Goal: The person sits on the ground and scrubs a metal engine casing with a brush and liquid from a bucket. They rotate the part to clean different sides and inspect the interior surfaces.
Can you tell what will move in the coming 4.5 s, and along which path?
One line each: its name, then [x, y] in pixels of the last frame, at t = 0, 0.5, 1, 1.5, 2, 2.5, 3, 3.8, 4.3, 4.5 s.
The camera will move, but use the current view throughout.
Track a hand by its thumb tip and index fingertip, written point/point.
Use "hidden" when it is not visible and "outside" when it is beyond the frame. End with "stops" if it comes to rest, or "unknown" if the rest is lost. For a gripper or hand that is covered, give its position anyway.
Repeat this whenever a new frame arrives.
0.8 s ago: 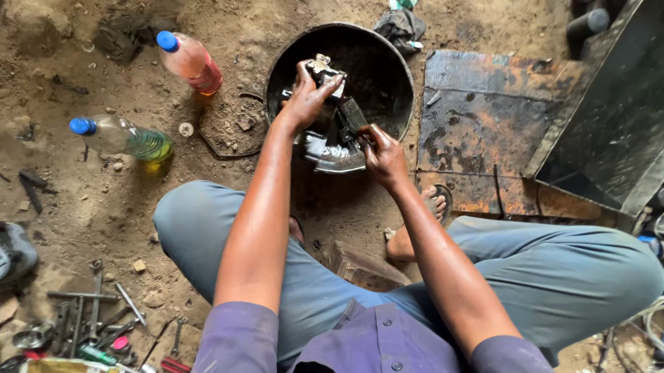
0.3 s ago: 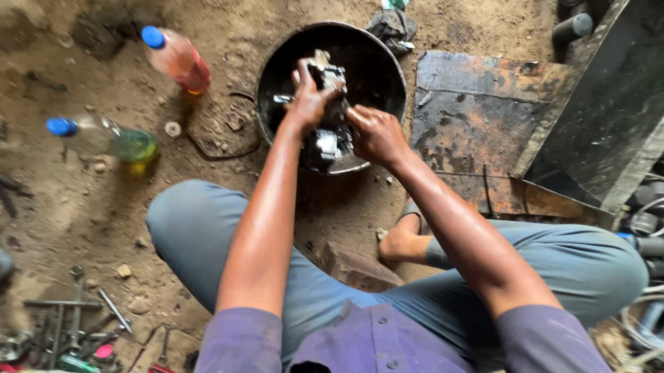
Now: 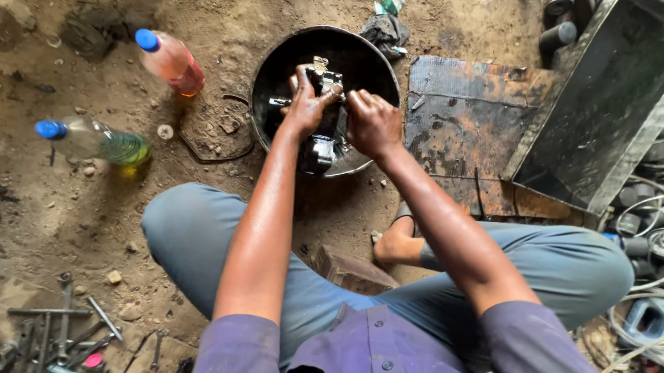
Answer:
metal engine casing: [320, 116] [320, 115] [324, 116] [289, 106] [286, 107] [319, 78] [309, 76] [309, 79] [309, 82] [310, 85]
left hand: [340, 90]/[293, 65] [340, 89]/[296, 65] [340, 91]/[299, 66] [314, 94]/[253, 45] [271, 95]/[246, 75] [241, 93]/[242, 83] [224, 95]/[229, 84] [242, 111]/[222, 35] [275, 97]/[253, 36] [282, 97]/[260, 42]
right hand: [356, 107]/[356, 112] [359, 105]/[357, 100] [363, 117]/[356, 106] [367, 129]/[364, 119] [355, 86]/[356, 75] [412, 68]/[381, 77] [407, 66]/[386, 70] [405, 74]/[381, 63] [380, 79]/[387, 64] [366, 80]/[372, 67]

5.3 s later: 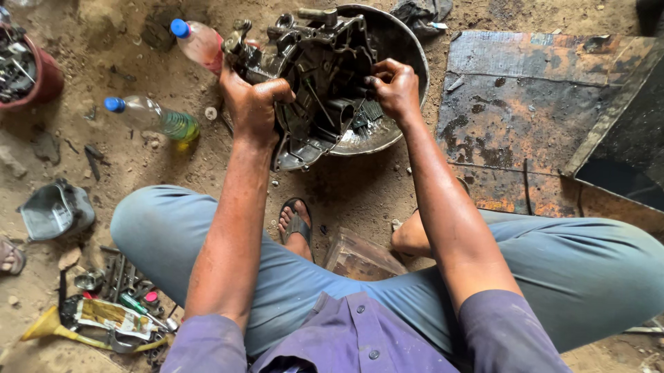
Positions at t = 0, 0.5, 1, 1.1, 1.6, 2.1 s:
metal engine casing: [306, 85] [315, 80] [345, 70] [351, 70] [365, 81] [368, 81]
left hand: [284, 86]/[255, 46] [300, 86]/[273, 44] [357, 101]/[330, 53] [365, 102]/[338, 56] [382, 117]/[353, 71] [390, 125]/[352, 75]
right hand: [370, 80]/[372, 72] [375, 79]/[385, 76] [386, 57]/[367, 67] [381, 58]/[362, 66] [373, 71]/[365, 65] [387, 82]/[379, 84]

